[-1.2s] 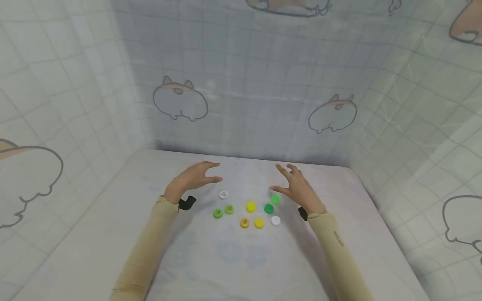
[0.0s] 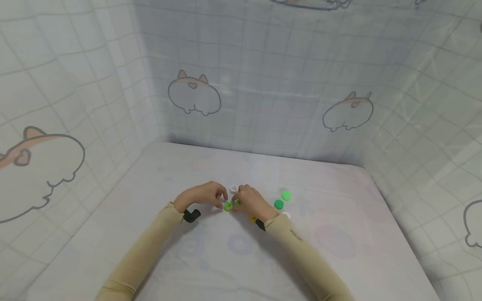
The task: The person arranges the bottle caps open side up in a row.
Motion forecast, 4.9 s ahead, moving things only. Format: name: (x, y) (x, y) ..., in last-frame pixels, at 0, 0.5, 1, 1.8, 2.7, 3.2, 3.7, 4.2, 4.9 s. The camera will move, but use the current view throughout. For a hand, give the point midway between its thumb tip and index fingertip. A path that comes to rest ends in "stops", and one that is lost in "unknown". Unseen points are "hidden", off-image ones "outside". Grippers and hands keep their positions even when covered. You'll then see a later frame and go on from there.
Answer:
green bottle cap: (228, 207) (228, 206) (229, 206) (237, 186) (237, 184) (235, 186) (228, 198) (215, 213) (207, 237)
left hand: (217, 207) (218, 209) (220, 208) (228, 188) (230, 186) (226, 190) (218, 202) (204, 217) (196, 242)
right hand: (225, 208) (223, 209) (223, 208) (229, 189) (234, 182) (227, 190) (220, 202) (208, 217) (202, 243)

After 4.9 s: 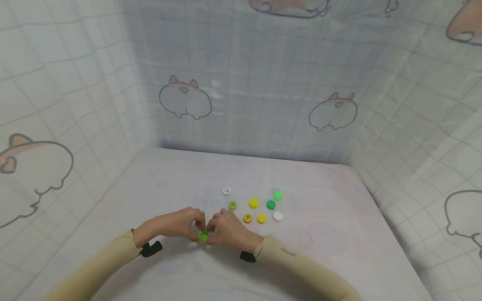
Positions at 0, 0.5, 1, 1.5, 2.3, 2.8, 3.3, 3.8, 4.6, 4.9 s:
left hand: (193, 240) (195, 244) (196, 245) (199, 243) (210, 225) (214, 207) (217, 190) (216, 186) (217, 193) (218, 192)
right hand: (199, 241) (200, 244) (200, 246) (202, 246) (225, 219) (227, 204) (224, 190) stops

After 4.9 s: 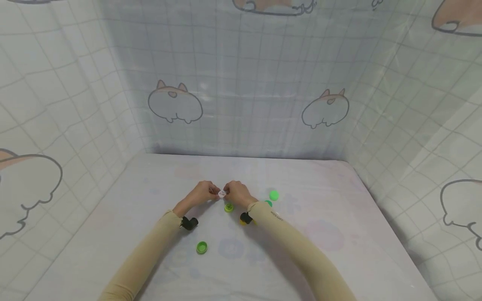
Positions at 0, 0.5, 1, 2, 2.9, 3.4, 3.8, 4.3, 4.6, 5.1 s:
left hand: (212, 196) (212, 196) (214, 197) (216, 197) (219, 192) (220, 193) (219, 193) (218, 197) (218, 199) (217, 206)
right hand: (217, 195) (217, 195) (218, 195) (220, 195) (222, 192) (222, 190) (220, 194) (219, 197) (220, 199) (220, 206)

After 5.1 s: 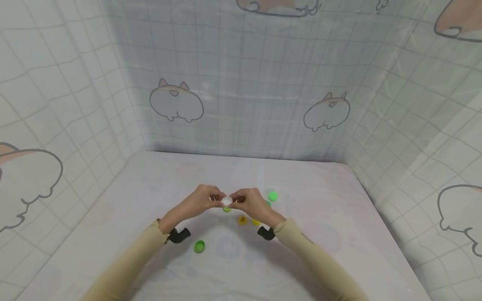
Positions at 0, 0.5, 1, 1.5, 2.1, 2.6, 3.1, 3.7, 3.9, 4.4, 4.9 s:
white bottle cap with printed top: (227, 201) (226, 207) (224, 218) (217, 236) (214, 243) (214, 246) stops
left hand: (218, 205) (217, 211) (215, 223) (208, 241) (206, 249) (205, 252) (205, 252) (205, 253) (207, 253) (213, 242) (218, 226)
right hand: (221, 205) (220, 212) (218, 223) (211, 240) (209, 248) (208, 251) (208, 252) (209, 252) (209, 251) (214, 237) (223, 224)

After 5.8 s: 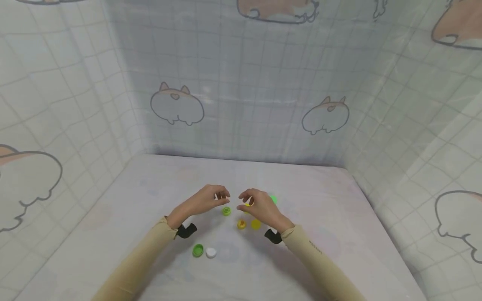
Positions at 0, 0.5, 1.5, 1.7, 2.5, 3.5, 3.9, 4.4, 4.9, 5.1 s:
lime green bottle cap: (226, 212) (226, 212) (225, 210) (225, 210) (225, 211) (228, 204) (229, 202) stops
left hand: (222, 201) (217, 199) (215, 211) (215, 213) (216, 214) (220, 208) (221, 205) (224, 202) stops
right hand: (231, 205) (228, 202) (218, 213) (218, 213) (219, 213) (221, 207) (223, 204) (226, 199) (227, 199) (225, 204)

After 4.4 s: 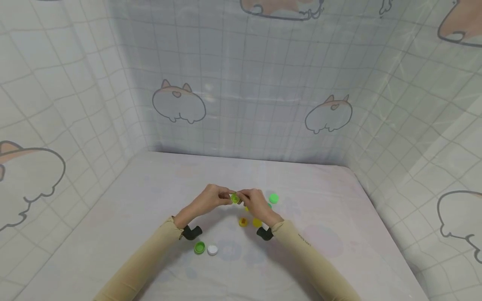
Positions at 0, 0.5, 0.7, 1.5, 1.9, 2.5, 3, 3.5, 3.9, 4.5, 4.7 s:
lime green bottle cap: (235, 198) (235, 200) (235, 199) (236, 203) (234, 207) (233, 218) (227, 233) (225, 243) stops
left hand: (226, 200) (227, 202) (227, 202) (228, 208) (227, 211) (223, 224) (217, 239) (216, 247) (215, 250) (216, 252) (219, 250)
right hand: (228, 197) (229, 198) (228, 203) (229, 208) (229, 210) (227, 223) (221, 238) (219, 247) stops

